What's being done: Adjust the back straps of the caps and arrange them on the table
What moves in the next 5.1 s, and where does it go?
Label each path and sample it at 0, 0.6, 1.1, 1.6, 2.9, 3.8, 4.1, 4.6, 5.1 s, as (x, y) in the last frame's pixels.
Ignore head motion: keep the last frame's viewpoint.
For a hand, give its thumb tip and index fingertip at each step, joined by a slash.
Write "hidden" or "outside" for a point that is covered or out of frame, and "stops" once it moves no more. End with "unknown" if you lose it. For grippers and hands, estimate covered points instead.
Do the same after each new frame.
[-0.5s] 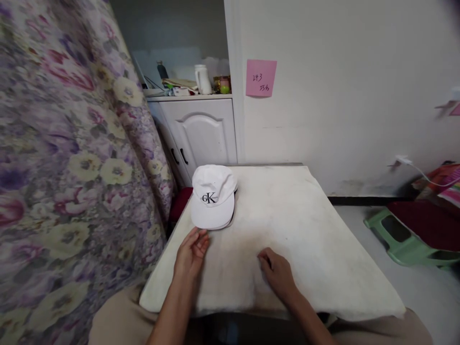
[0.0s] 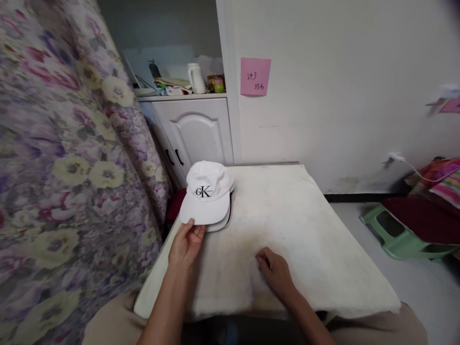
white CK baseball cap: (206, 193) (259, 202) (278, 245) (271, 260) (269, 265) (283, 281) (285, 316) (282, 330) (287, 331)
left hand: (195, 221)/(190, 212) (249, 239)/(244, 224) (263, 268)/(262, 260) (251, 235)/(259, 233) (253, 241)/(255, 232) (251, 246)/(249, 247) (259, 276)/(255, 278) (265, 301)/(258, 296) (269, 305)/(270, 313)
right hand: (261, 260)/(258, 262) (283, 240)/(270, 238) (308, 236)/(288, 234) (296, 238)/(284, 234) (297, 234)/(273, 232) (331, 253)/(325, 253) (334, 294)/(329, 291) (326, 338)/(320, 333) (310, 312)/(310, 313)

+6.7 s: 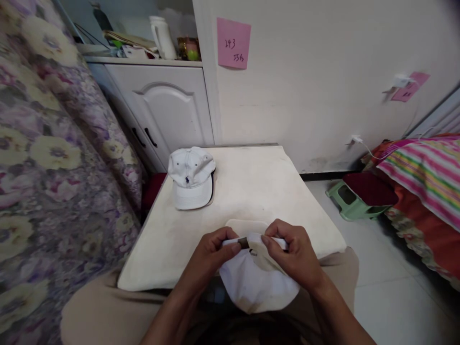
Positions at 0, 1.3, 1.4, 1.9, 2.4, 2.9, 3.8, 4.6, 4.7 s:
right hand: (263, 238)/(268, 248) (255, 247)/(257, 253) (252, 253)/(251, 258) (253, 251)/(253, 258) (256, 237)/(261, 248) (255, 239)/(261, 250) (255, 242)/(259, 250) stops

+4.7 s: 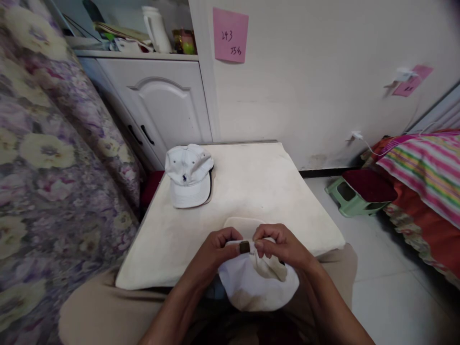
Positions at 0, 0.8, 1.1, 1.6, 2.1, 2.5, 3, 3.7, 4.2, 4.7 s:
white CK baseball cap: (257, 271) (256, 272) (256, 271) (256, 272) (257, 271) (257, 272) (257, 271) (258, 269) (248, 278) (240, 290)
left hand: (247, 246)/(240, 248) (249, 246)/(241, 250) (248, 246)/(242, 250) (249, 245)/(241, 251) (248, 244)/(239, 251) (249, 244)/(239, 251) (249, 245)/(240, 252) (248, 240)/(242, 247) (232, 256)/(229, 258) (215, 275)/(217, 278)
right hand: (253, 244)/(257, 251) (253, 243)/(254, 248) (251, 242)/(253, 248) (251, 242)/(254, 247) (251, 243)/(255, 249) (252, 243)/(255, 247) (251, 244)/(255, 249) (253, 239)/(256, 245) (240, 241)/(244, 246) (228, 261)/(233, 268)

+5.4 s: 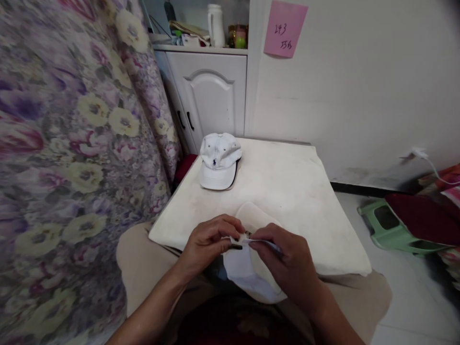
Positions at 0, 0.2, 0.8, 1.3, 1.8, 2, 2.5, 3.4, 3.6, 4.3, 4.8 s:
white CK baseball cap: (253, 259) (255, 258) (258, 260) (259, 260) (264, 261) (268, 262) (269, 262) (268, 260) stops
left hand: (237, 240)/(241, 240) (240, 238)/(244, 238) (245, 237)/(253, 239) (247, 235)/(254, 238) (253, 237)/(258, 238) (257, 240)/(262, 241) (260, 245)/(260, 245) (260, 244)/(256, 243) (264, 247)/(260, 248) (263, 236)/(256, 249) (254, 231)/(255, 245)
right hand: (253, 243)/(249, 243) (256, 244)/(252, 248) (262, 243)/(257, 246) (264, 241)/(259, 243) (266, 243)/(261, 246) (265, 242)/(264, 248) (263, 246)/(265, 250) (268, 244)/(270, 250) (266, 246)/(268, 251) (273, 243)/(277, 251) (272, 244)/(278, 251)

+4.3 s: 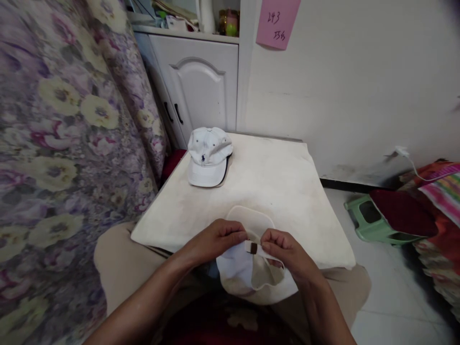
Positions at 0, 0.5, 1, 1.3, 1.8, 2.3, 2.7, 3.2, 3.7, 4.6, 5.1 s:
white CK baseball cap: (254, 261) (253, 260) (254, 260) (255, 260) (256, 260) (257, 261) (257, 262) (247, 273) (233, 280) (249, 225) (255, 202)
left hand: (251, 237)/(243, 250) (242, 232)/(243, 245) (247, 249)/(243, 254) (252, 250)/(245, 257) (253, 248)/(241, 258) (255, 255)/(247, 260) (257, 260)/(250, 266) (224, 236)/(222, 244) (196, 236)/(215, 227) (235, 188)/(241, 193) (241, 171)/(248, 168)
right hand: (261, 244)/(266, 251) (260, 244)/(266, 251) (259, 245)/(264, 252) (254, 253)/(252, 252) (252, 255)/(255, 259) (256, 255)/(257, 254) (260, 253)/(259, 248) (280, 267)/(265, 245) (274, 225)/(270, 214) (281, 204)/(279, 196) (283, 178)/(280, 169)

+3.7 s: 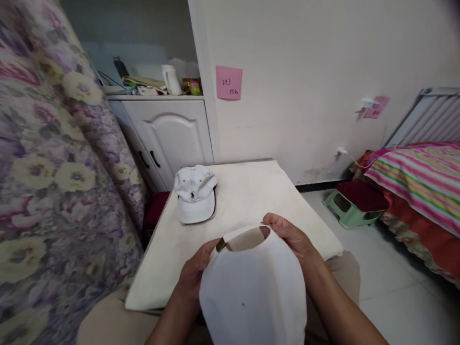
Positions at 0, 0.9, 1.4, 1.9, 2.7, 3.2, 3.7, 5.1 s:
white CK baseball cap: (254, 287) (252, 244) (251, 222) (249, 213) (247, 214) (248, 213) (247, 215) (250, 217)
left hand: (215, 260)/(226, 250) (231, 214)/(237, 218) (231, 198)/(237, 194) (229, 198)/(234, 197) (227, 197)/(231, 198) (228, 199)/(231, 198) (229, 198)/(229, 196) (234, 194)/(243, 192)
right hand: (271, 231)/(266, 225) (273, 216)/(269, 211) (268, 194)/(263, 188) (264, 192)/(263, 186) (269, 189)/(252, 194) (266, 190)/(253, 192) stops

